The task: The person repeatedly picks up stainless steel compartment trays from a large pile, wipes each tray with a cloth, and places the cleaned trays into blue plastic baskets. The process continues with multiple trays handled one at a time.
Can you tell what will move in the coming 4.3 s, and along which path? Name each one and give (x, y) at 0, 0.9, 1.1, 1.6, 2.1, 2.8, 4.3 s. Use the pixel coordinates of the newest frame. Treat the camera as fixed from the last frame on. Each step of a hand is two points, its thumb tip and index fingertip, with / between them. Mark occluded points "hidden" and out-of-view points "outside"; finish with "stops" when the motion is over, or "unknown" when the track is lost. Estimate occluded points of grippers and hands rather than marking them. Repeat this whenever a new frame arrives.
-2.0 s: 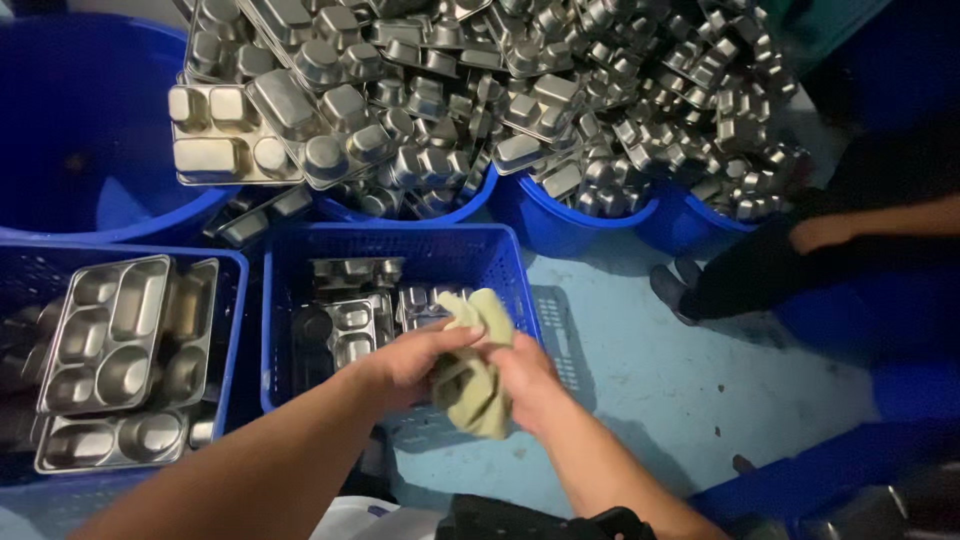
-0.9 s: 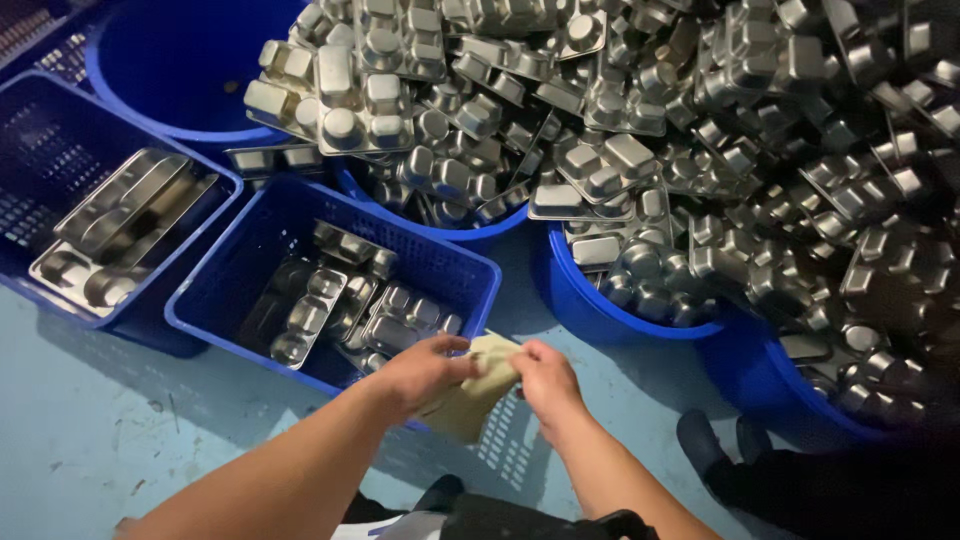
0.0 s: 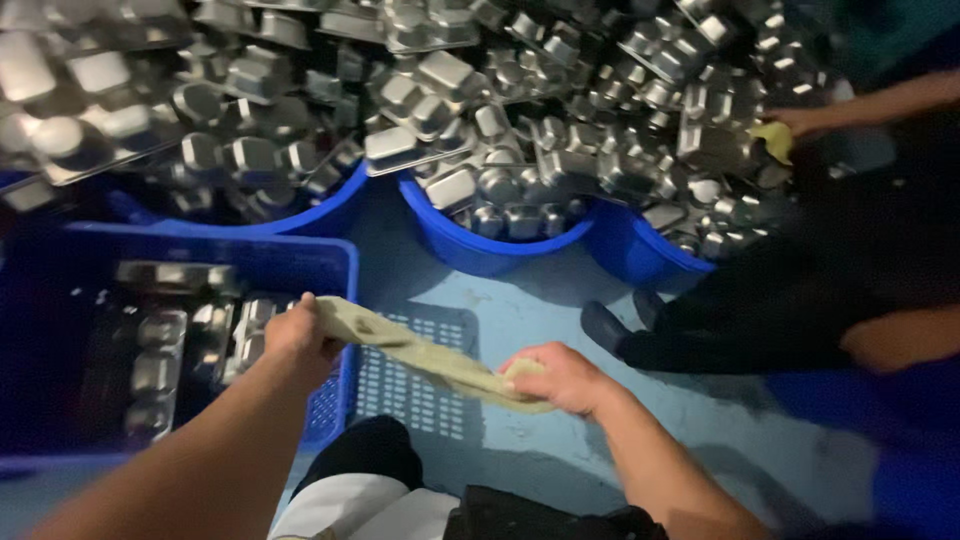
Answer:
pale green cloth: (427, 357) (496, 183) (517, 155) (519, 101) (522, 102) (536, 37) (486, 83)
left hand: (310, 289)/(326, 303) (510, 146)/(498, 146) (505, 123)/(491, 127) (500, 90)/(488, 76) (490, 92)/(479, 90) (578, 60)/(592, 16) outside
right hand: (511, 384)/(504, 376) (525, 175)/(517, 164) (519, 138)/(505, 130) (504, 92)/(496, 92) (532, 82)/(526, 85) (591, 30)/(548, 59) (513, 62)/(486, 71)

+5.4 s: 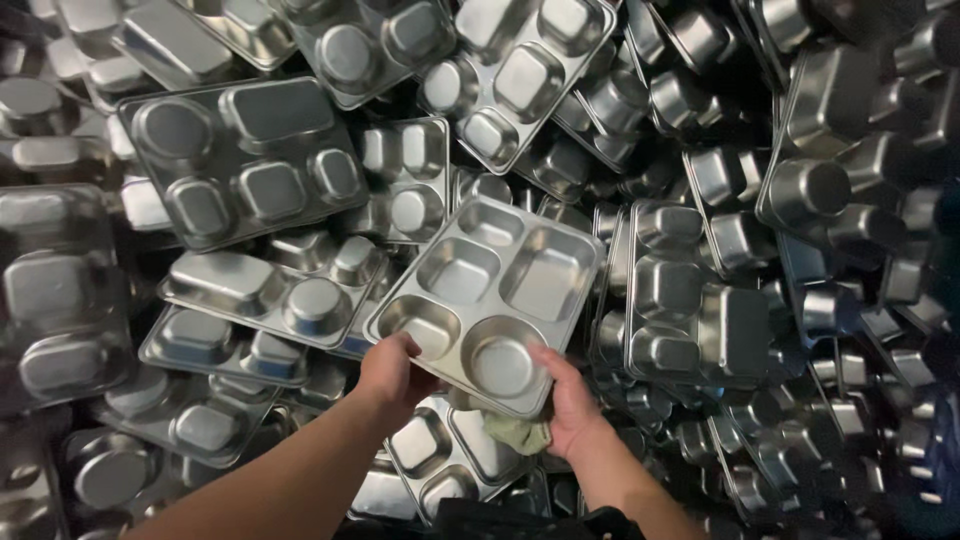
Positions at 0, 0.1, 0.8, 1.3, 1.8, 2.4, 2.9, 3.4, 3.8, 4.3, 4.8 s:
pale green cloth: (513, 426) (505, 435) outside outside outside outside outside hidden hidden hidden hidden
steel compartment tray: (487, 303) (476, 313) (471, 528) outside outside outside hidden hidden hidden hidden hidden
left hand: (412, 342)/(429, 348) (409, 349)/(427, 353) outside/(432, 460) outside outside unknown
right hand: (542, 339)/(503, 346) (524, 363)/(494, 366) outside/(573, 537) outside outside outside outside unknown

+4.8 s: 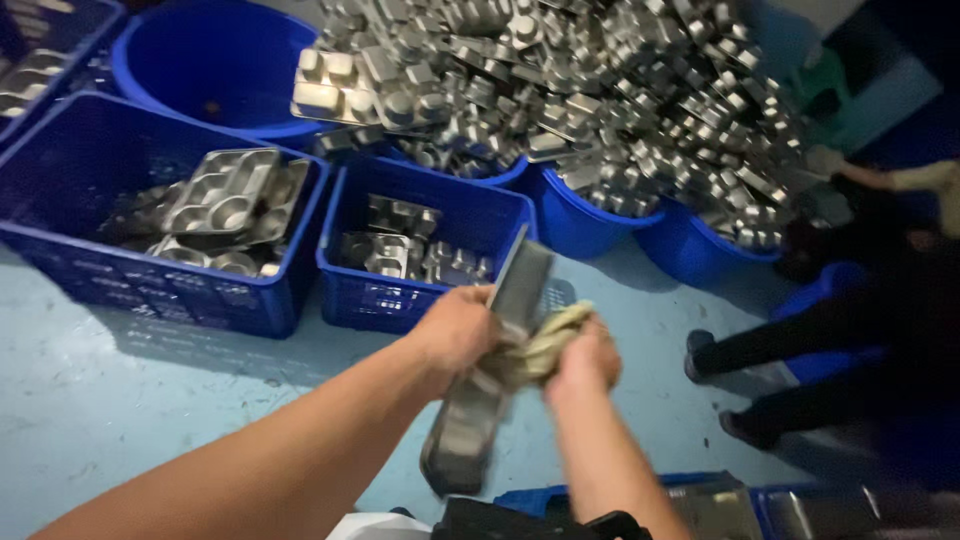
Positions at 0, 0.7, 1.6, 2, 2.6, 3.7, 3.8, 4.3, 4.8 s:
pale green cloth: (543, 345) (404, 136) (249, 205) (224, 110) (248, 95) (214, 197) (182, 185) (106, 109) (137, 74)
steel compartment tray: (487, 364) (329, 256) (219, 291) (242, 215) (250, 191) (215, 191) (95, 213) stops
left hand: (502, 332)/(532, 307) (128, 245)/(205, 181) outside/(69, 204) (78, 101)/(126, 91) (143, 59)/(192, 100) (133, 167)/(150, 189) (130, 141)/(149, 167) (95, 73)/(114, 101) (117, 56)/(147, 101)
right hand: (596, 310)/(580, 315) (397, 138)/(394, 137) (223, 232)/(233, 217) (223, 133)/(225, 120) (273, 87)/(271, 85) (214, 179)/(224, 194) (199, 160)/(191, 172) (123, 80)/(147, 93) (133, 10)/(135, 9)

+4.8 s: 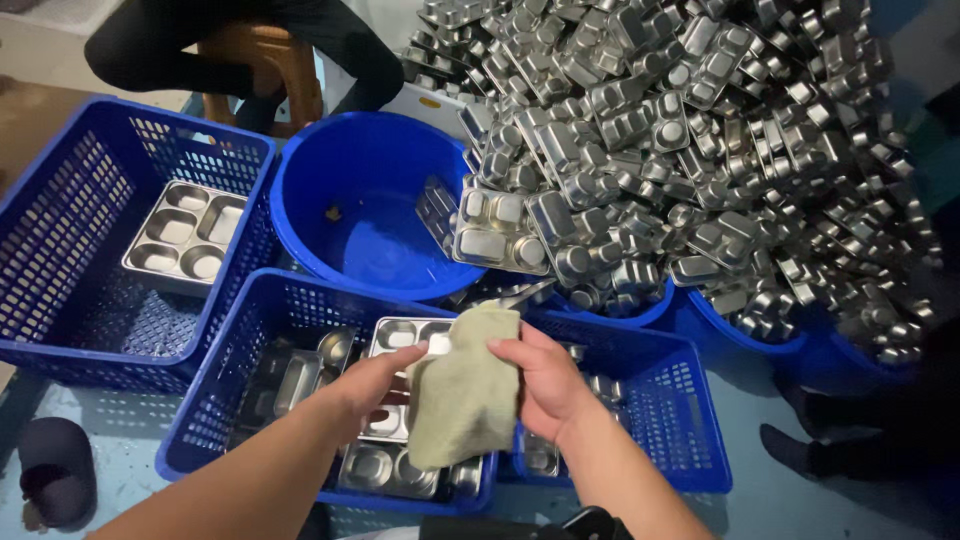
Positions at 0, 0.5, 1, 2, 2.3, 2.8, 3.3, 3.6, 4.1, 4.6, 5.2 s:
pale green cloth: (465, 387) (558, 439) (685, 531) (910, 466) outside (885, 315) (825, 255) (811, 238) (795, 232) (727, 217) (697, 212)
left hand: (423, 346)/(430, 370) (525, 422)/(526, 410) (640, 510)/(598, 466) (932, 429)/(900, 410) outside/(955, 401) (902, 309)/(892, 301) (873, 266)/(838, 232) (859, 247)/(822, 226) (782, 227)/(756, 222) (678, 183)/(656, 186) (640, 182)/(632, 179)
right hand: (495, 344)/(475, 322) (575, 384)/(554, 381) (673, 508)/(652, 502) (942, 439)/(900, 431) outside/(943, 398) (911, 313)/(880, 329) (839, 244)/(815, 255) (824, 238)/(801, 244) (819, 220)/(789, 221) (748, 209)/(723, 210) (711, 200)/(688, 206)

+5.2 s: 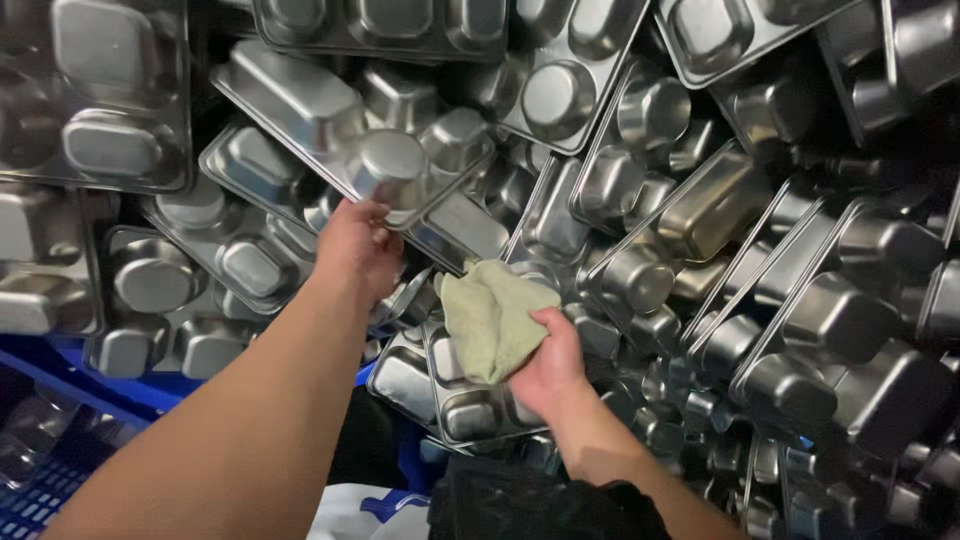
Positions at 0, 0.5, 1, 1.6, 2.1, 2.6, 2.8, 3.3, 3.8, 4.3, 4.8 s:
pale green cloth: (492, 320) (523, 307) (716, 504) outside outside outside outside outside hidden outside outside
steel compartment tray: (354, 132) (403, 224) (534, 432) outside outside outside outside outside outside outside outside
left hand: (384, 205)/(374, 189) (400, 291)/(412, 266) outside/(540, 386) outside outside outside outside outside unknown
right hand: (538, 308)/(503, 291) (566, 270)/(525, 256) (695, 456)/(648, 386) outside outside outside outside outside unknown

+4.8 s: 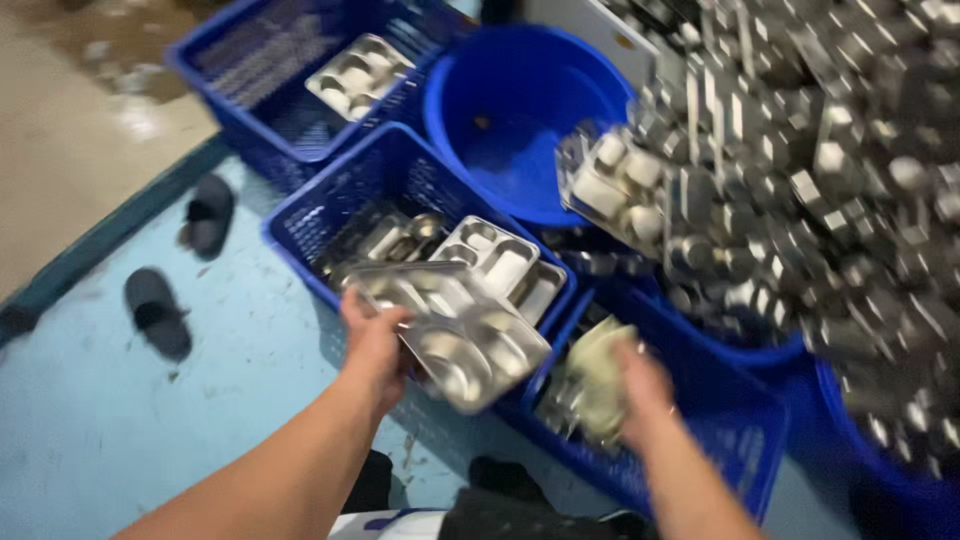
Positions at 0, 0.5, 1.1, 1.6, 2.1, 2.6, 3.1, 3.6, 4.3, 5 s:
pale green cloth: (597, 375) (458, 420) (511, 491) outside outside outside outside outside (872, 279) outside
steel compartment tray: (447, 330) (455, 308) (498, 284) (498, 284) hidden hidden hidden hidden hidden hidden
steel compartment tray: (934, 105) (934, 105) (934, 105) (934, 105) (934, 105) (934, 105) (934, 105) (934, 105) (865, 112) outside
left hand: (413, 317)/(372, 283) (396, 306)/(390, 298) (527, 410)/(506, 414) outside outside outside outside outside (809, 121)/(775, 128) outside
right hand: (617, 341)/(591, 351) (485, 370)/(501, 369) (519, 468)/(521, 448) outside outside outside outside outside/(943, 250) (897, 275)/(872, 275) outside

